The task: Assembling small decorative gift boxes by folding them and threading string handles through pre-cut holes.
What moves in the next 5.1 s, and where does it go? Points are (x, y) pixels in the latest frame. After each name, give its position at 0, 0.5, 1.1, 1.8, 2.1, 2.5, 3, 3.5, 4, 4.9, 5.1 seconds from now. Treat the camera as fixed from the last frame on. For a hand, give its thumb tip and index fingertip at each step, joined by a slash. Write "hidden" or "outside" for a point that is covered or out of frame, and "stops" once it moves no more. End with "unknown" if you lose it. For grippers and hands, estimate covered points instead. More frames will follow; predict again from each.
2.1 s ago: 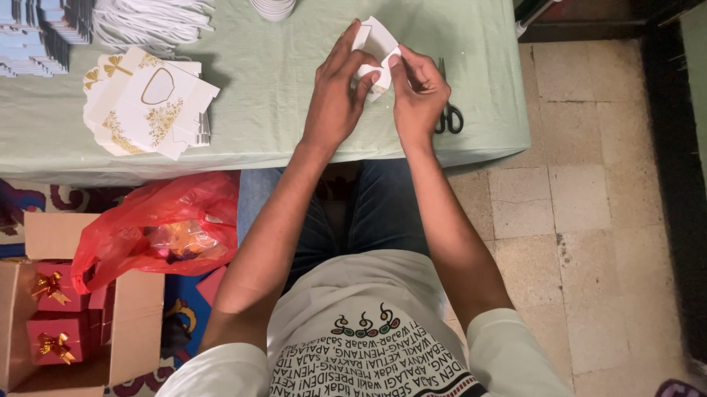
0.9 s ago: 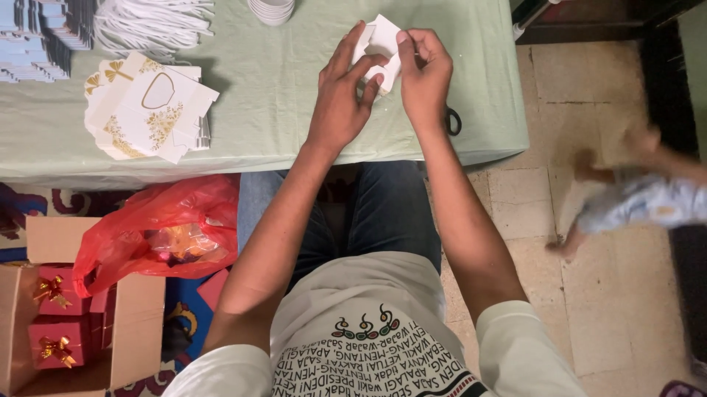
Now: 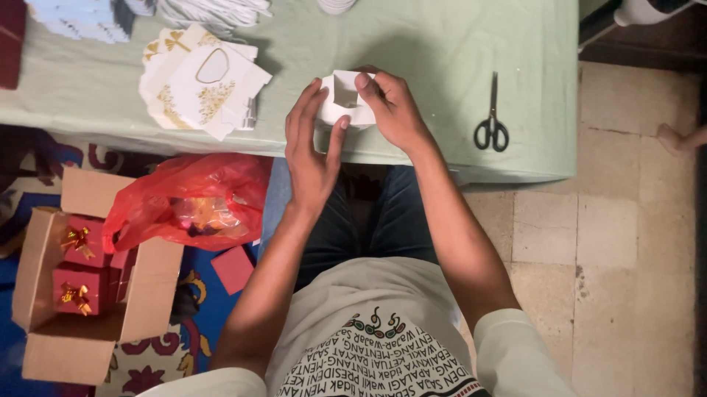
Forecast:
white and gold gift box: (347, 98) (327, 101) (311, 108) (313, 102) (313, 104) (321, 107) (324, 105) (314, 101) (316, 96) (318, 91) (319, 88)
left hand: (340, 119)/(325, 92) (312, 107)/(309, 85) (301, 104)/(290, 92) (303, 98)/(294, 65) (320, 102)/(305, 68) (306, 98)/(313, 90) (300, 94)/(298, 68) (290, 93)/(282, 77) (320, 102)/(313, 96) (322, 93)/(317, 96) (323, 95)/(318, 95)
right hand: (357, 76)/(349, 91) (325, 87)/(320, 83) (307, 90)/(300, 86) (334, 79)/(313, 74) (331, 80)/(328, 67) (319, 129)/(349, 81) (339, 96)/(339, 78) (334, 105)/(332, 65) (340, 93)/(333, 79) (334, 90)/(330, 78) (335, 90)/(335, 64)

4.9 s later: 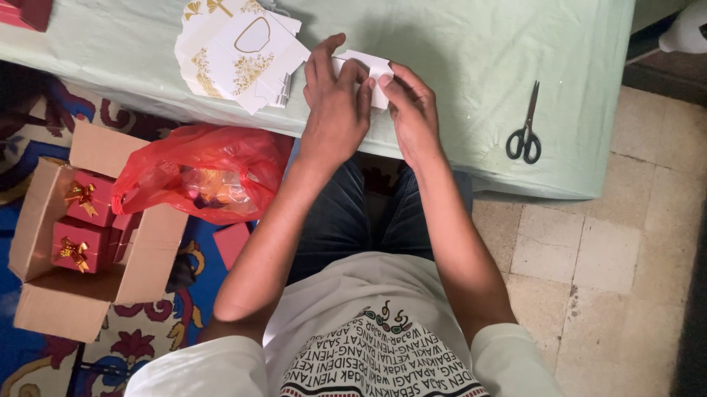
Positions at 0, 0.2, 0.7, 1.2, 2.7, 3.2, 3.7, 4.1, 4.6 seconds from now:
white and gold gift box: (365, 77) (367, 74) (370, 77) (378, 83) (371, 95) (376, 95) stops
left hand: (370, 80)/(363, 82) (371, 82)/(365, 81) (396, 122)/(324, 69) (387, 122)/(390, 69) (373, 121)/(372, 73) (371, 123)/(377, 74) (378, 124)/(373, 73) (374, 122)/(368, 71) (380, 126)/(374, 75)
right hand: (381, 78)/(377, 65) (383, 78)/(386, 51) (406, 75)/(406, 64) (392, 102)/(392, 78) (380, 109)/(381, 86) (376, 113)/(396, 106) (380, 114)/(383, 102) (381, 116)/(390, 101) (387, 101)/(388, 110)

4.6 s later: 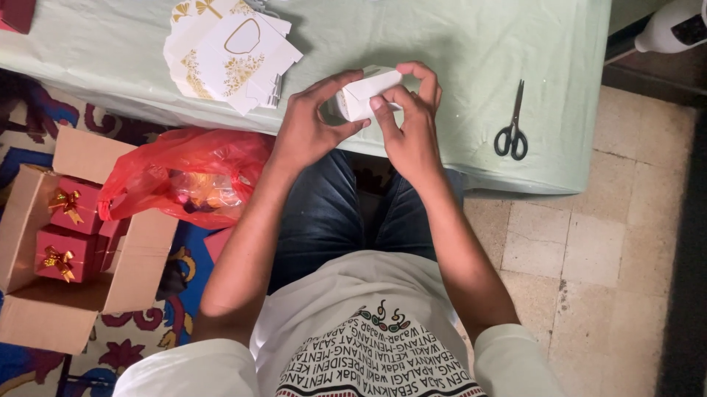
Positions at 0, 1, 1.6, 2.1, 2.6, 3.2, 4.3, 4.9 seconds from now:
right hand: (375, 100)/(377, 109) (375, 111)/(366, 94) (374, 108)/(372, 96) (381, 105)/(384, 89) (395, 95)/(396, 95) (397, 99)/(401, 108) (394, 112)/(397, 105) (391, 114)/(394, 101)

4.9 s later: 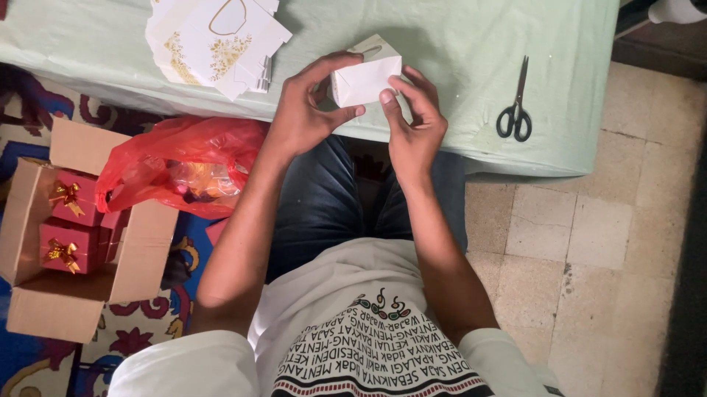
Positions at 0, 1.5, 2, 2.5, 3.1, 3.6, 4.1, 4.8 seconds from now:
white and gold gift box: (367, 74) (377, 83) (381, 102) (375, 112) (376, 130) (384, 110) (418, 52) (421, 37)
left hand: (366, 110)/(361, 63) (374, 110)/(370, 63) (379, 110)/(379, 62) (373, 95)/(381, 80) (382, 91)/(383, 88) (352, 53)/(367, 89) (391, 82)/(381, 29) (405, 55)/(409, 24)
right hand: (387, 95)/(390, 81) (374, 107)/(405, 51) (394, 105)/(398, 76) (406, 103)/(398, 88) (408, 97)/(398, 82) (388, 117)/(402, 72) (412, 76)/(425, 51) (448, 59)/(464, 25)

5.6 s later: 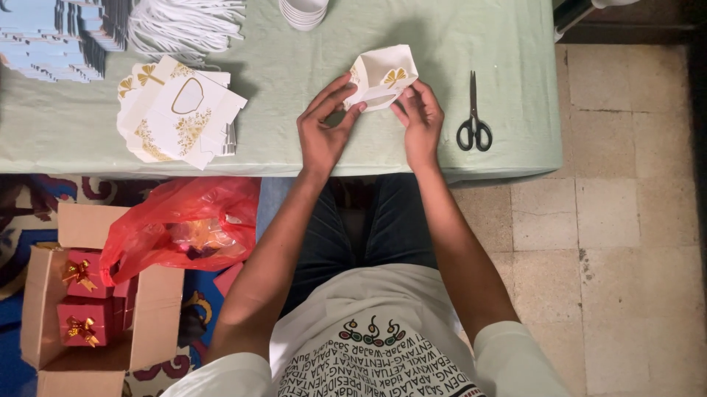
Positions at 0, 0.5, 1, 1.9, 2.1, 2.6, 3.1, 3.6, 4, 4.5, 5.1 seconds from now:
white and gold gift box: (381, 77) (375, 77) (374, 79) (371, 78) (371, 78) (371, 78) (371, 78) (371, 78) (371, 78) (371, 78) (378, 99)
black-handled scissors: (474, 118) (474, 118) (474, 118) (474, 118) (474, 118) (474, 118) (466, 116) (467, 115) (467, 121) (466, 126) (430, 167)
left hand: (362, 105)/(357, 88) (352, 99)/(347, 79) (358, 93)/(350, 85) (317, 129)/(318, 116) (298, 133)/(301, 126) (297, 134)/(302, 132) (375, 114)/(370, 105) (445, 85)/(427, 81) (460, 141)/(455, 123) (452, 114)/(455, 102) (382, 100)/(377, 104)
right hand: (408, 91)/(407, 80) (403, 96)/(405, 77) (391, 99)/(395, 83) (391, 129)/(408, 111) (370, 134)/(376, 125) (438, 120)/(451, 110) (454, 123)/(463, 117) (462, 119)/(463, 114) (471, 130)/(480, 107) (467, 126)/(468, 118) (431, 163)/(431, 152)

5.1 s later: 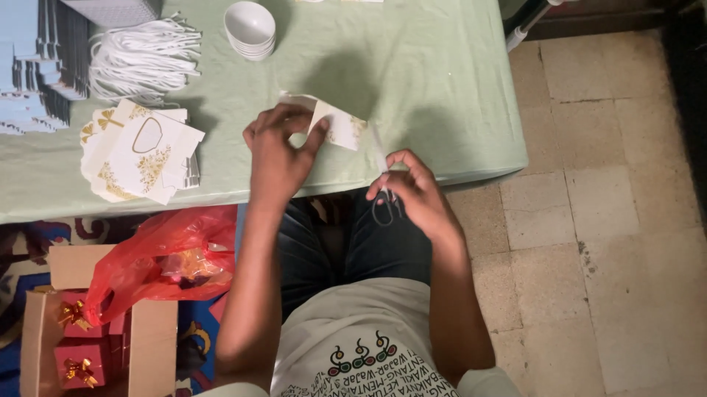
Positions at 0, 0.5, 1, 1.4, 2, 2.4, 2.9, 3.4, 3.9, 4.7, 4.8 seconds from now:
white and gold gift box: (326, 121) (313, 153) (324, 154) (310, 167) (307, 147) (308, 150) (304, 152) (305, 152) (299, 144) stops
black-handled scissors: (383, 182) (338, 203) (367, 164) (346, 172) (330, 205) (324, 206) (322, 207) (319, 209) (316, 214) (314, 197) (313, 196)
left hand: (325, 123)/(323, 127) (296, 162)/(298, 157) (291, 186)/(303, 194) (279, 161)/(293, 178) (283, 168)/(294, 175) (284, 174)/(294, 176) (288, 169)/(295, 170) (285, 171)/(291, 164) (286, 174)/(288, 163) (296, 178)/(292, 197) (295, 178)/(291, 196)
right hand: (382, 179)/(383, 167) (337, 208)/(337, 192) (337, 179)/(362, 134) (328, 186)/(341, 153) (328, 203)/(326, 202) (322, 203)/(320, 204) (319, 204)/(321, 202) (318, 204)/(313, 208) (313, 205)/(308, 212) (317, 207)/(322, 214) (315, 206)/(321, 215)

